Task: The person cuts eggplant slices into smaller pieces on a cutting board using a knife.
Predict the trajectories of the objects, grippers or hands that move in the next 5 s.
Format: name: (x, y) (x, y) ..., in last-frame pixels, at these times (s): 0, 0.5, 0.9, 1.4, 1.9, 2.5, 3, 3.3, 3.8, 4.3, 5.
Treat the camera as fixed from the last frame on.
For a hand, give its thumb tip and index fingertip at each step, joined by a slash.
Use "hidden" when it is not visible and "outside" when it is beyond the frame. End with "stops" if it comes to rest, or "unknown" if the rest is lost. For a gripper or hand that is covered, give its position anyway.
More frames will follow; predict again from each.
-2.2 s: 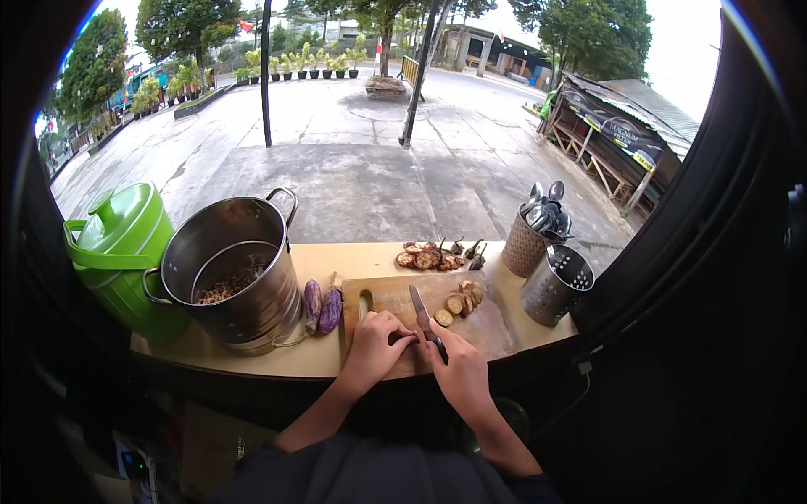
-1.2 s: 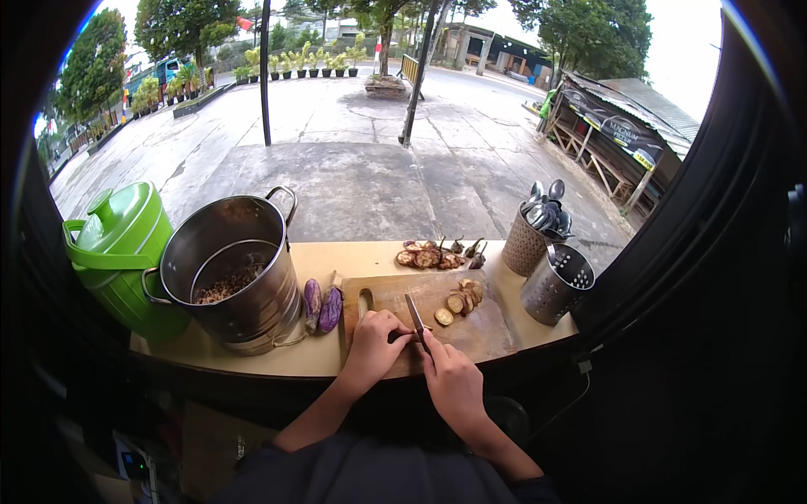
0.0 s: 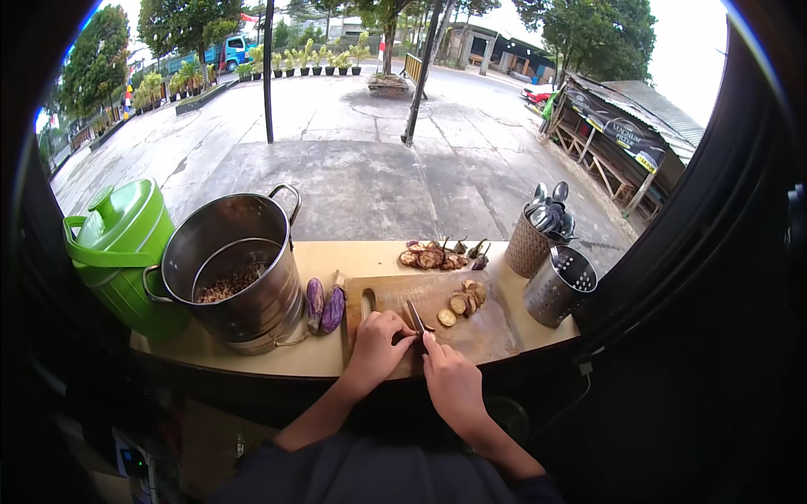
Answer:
black-handled kitchen knife: (421, 331) (427, 335) (444, 335) (447, 351) (451, 354) (475, 365) (474, 368) (443, 371) (441, 381) (429, 378) (428, 380)
left hand: (412, 339)/(407, 334) (414, 338)/(407, 333) (414, 332)/(410, 316) (425, 351)/(436, 336) (443, 364)/(454, 335) (412, 342)/(414, 316) (408, 346)/(401, 339) (406, 342)/(395, 332) (401, 349)/(398, 341) stops
right hand: (426, 358)/(427, 337) (434, 351)/(437, 328) (447, 355)/(460, 321) (455, 366)/(465, 345) (461, 366)/(471, 352) (485, 378)/(498, 370) (481, 389)/(496, 380) (454, 398)/(456, 373) (450, 407)/(451, 383) (438, 405)/(436, 384) (434, 406)/(435, 380)

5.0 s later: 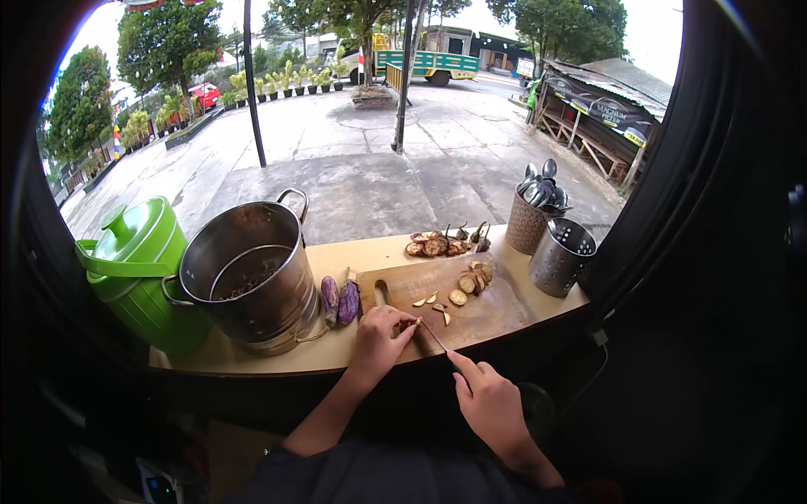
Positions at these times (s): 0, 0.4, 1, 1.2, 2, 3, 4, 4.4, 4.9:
black-handled kitchen knife: (448, 353) (444, 352) (443, 352) (446, 350) (439, 350) (430, 345) stops
right hand: (457, 378)/(454, 352) (453, 374)/(449, 351) (454, 371)/(451, 351) (454, 374)/(451, 352) (448, 373)/(446, 351) (439, 369)/(435, 345) stops

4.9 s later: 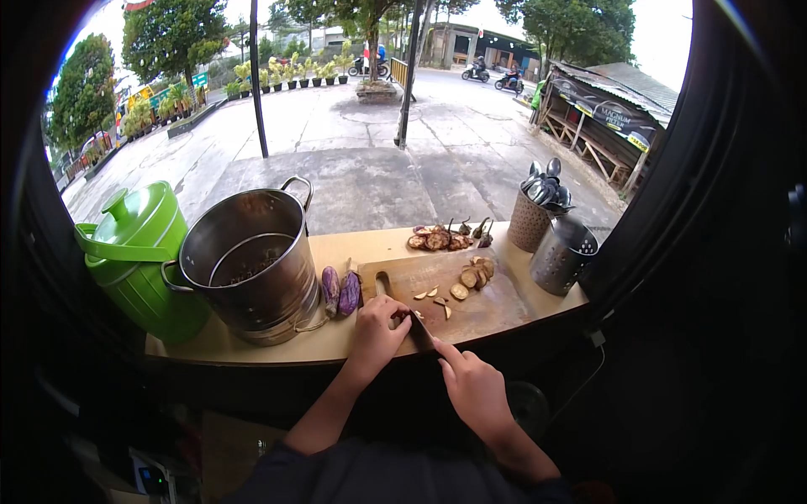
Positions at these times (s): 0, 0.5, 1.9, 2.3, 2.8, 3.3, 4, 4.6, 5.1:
black-handled kitchen knife: (432, 343) (440, 335) (440, 334) (440, 330) (488, 337) (486, 339) (513, 324) (456, 336) (451, 324)
thin eggplant strip: (448, 311) (448, 311) (448, 311) (448, 311) (448, 311) (448, 311) (444, 303) (396, 321) (422, 319)
left hand: (408, 318)/(404, 313) (409, 317)/(406, 312) (410, 317)/(407, 313) (410, 317)/(405, 312) (417, 317)/(409, 310) (419, 312)/(412, 305) (449, 316)/(437, 310) (403, 319)/(397, 317) (424, 322)/(417, 319)
right hand: (442, 365)/(439, 342) (449, 354)/(450, 338) (452, 355)/(449, 336) (449, 357)/(445, 331) (493, 355)/(494, 340) (494, 358)/(493, 343) (509, 339)/(513, 341) (472, 342)/(472, 334) (472, 338)/(452, 312)

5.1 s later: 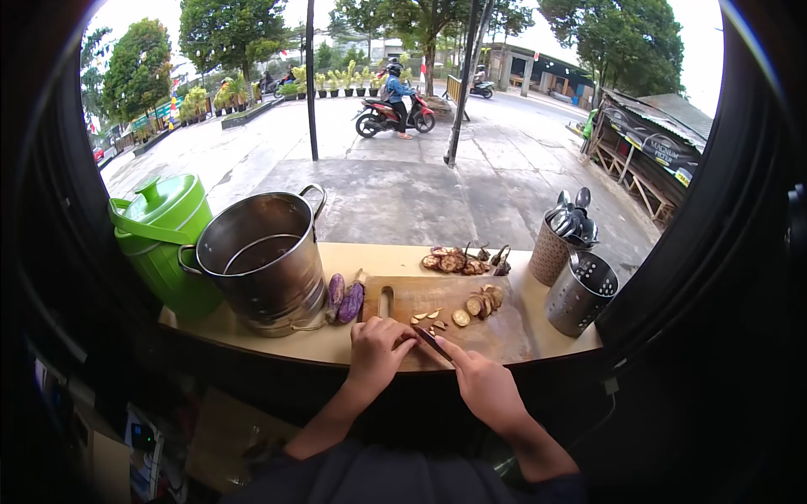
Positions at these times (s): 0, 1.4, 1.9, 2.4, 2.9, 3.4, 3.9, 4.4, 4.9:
right hand: (459, 367)/(443, 337) (457, 373)/(432, 339) (457, 373)/(439, 341) (452, 368)/(430, 335) (451, 375)/(431, 340) (454, 363)/(431, 330) (451, 373)/(434, 339) (451, 378)/(427, 341) (449, 367)/(432, 334)

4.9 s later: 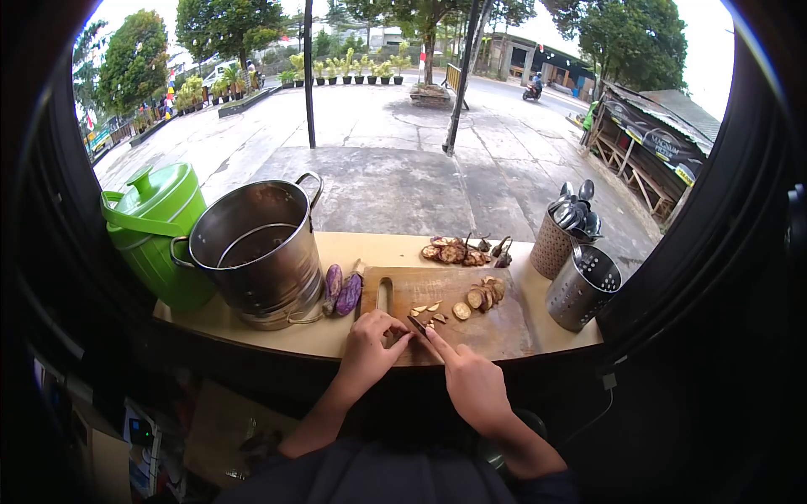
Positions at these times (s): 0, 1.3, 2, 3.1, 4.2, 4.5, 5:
black-handled kitchen knife: (431, 338) (446, 333) (497, 350) (452, 344) (439, 341) stops
thin eggplant strip: hidden hidden (437, 313) (418, 331) stops
left hand: (407, 337)/(402, 332) (431, 335)/(436, 323) (444, 318)/(441, 307) (418, 338)/(412, 330) (417, 335)/(408, 336) stops
right hand: (449, 362)/(432, 328) (463, 357)/(447, 329) (506, 363)/(500, 335) (466, 367)/(453, 333) (461, 373)/(440, 336) (459, 364)/(441, 333) (457, 373)/(441, 337)

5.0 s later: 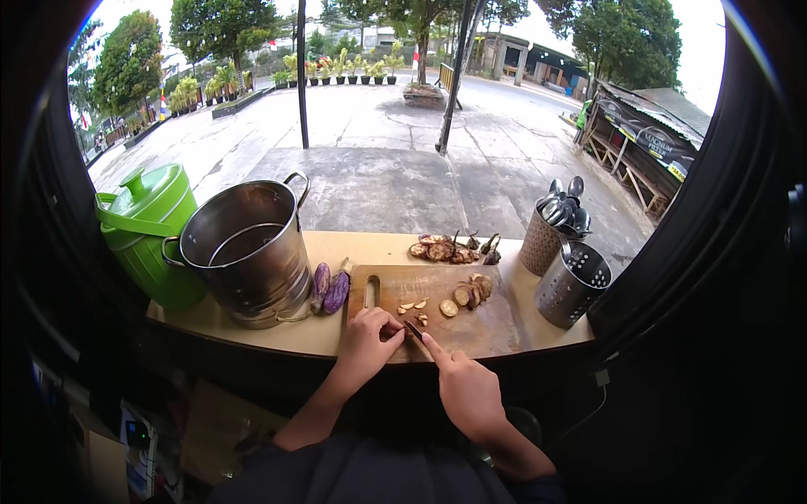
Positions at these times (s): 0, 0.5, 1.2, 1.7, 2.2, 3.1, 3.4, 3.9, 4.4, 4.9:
black-handled kitchen knife: (427, 341) (427, 341) (424, 342) (418, 337) (423, 341) (423, 346) (434, 341) (422, 342) (447, 336) (448, 336)
left hand: (402, 332)/(394, 332) (403, 333)/(393, 331) (399, 335)/(392, 333) (400, 334)/(392, 333) (398, 333)/(393, 330) (400, 333)/(396, 330) (399, 329)/(396, 326) (399, 305)/(399, 297) (418, 300)/(411, 298) (425, 306)/(420, 302)
right hand: (444, 370)/(427, 333) (447, 364)/(428, 335) (442, 368)/(425, 334) (439, 366)/(419, 330) (441, 367)/(425, 333) (440, 370)/(424, 336) (451, 366)/(436, 334) (442, 364)/(423, 334) (461, 356)/(450, 330) (460, 354)/(447, 326)

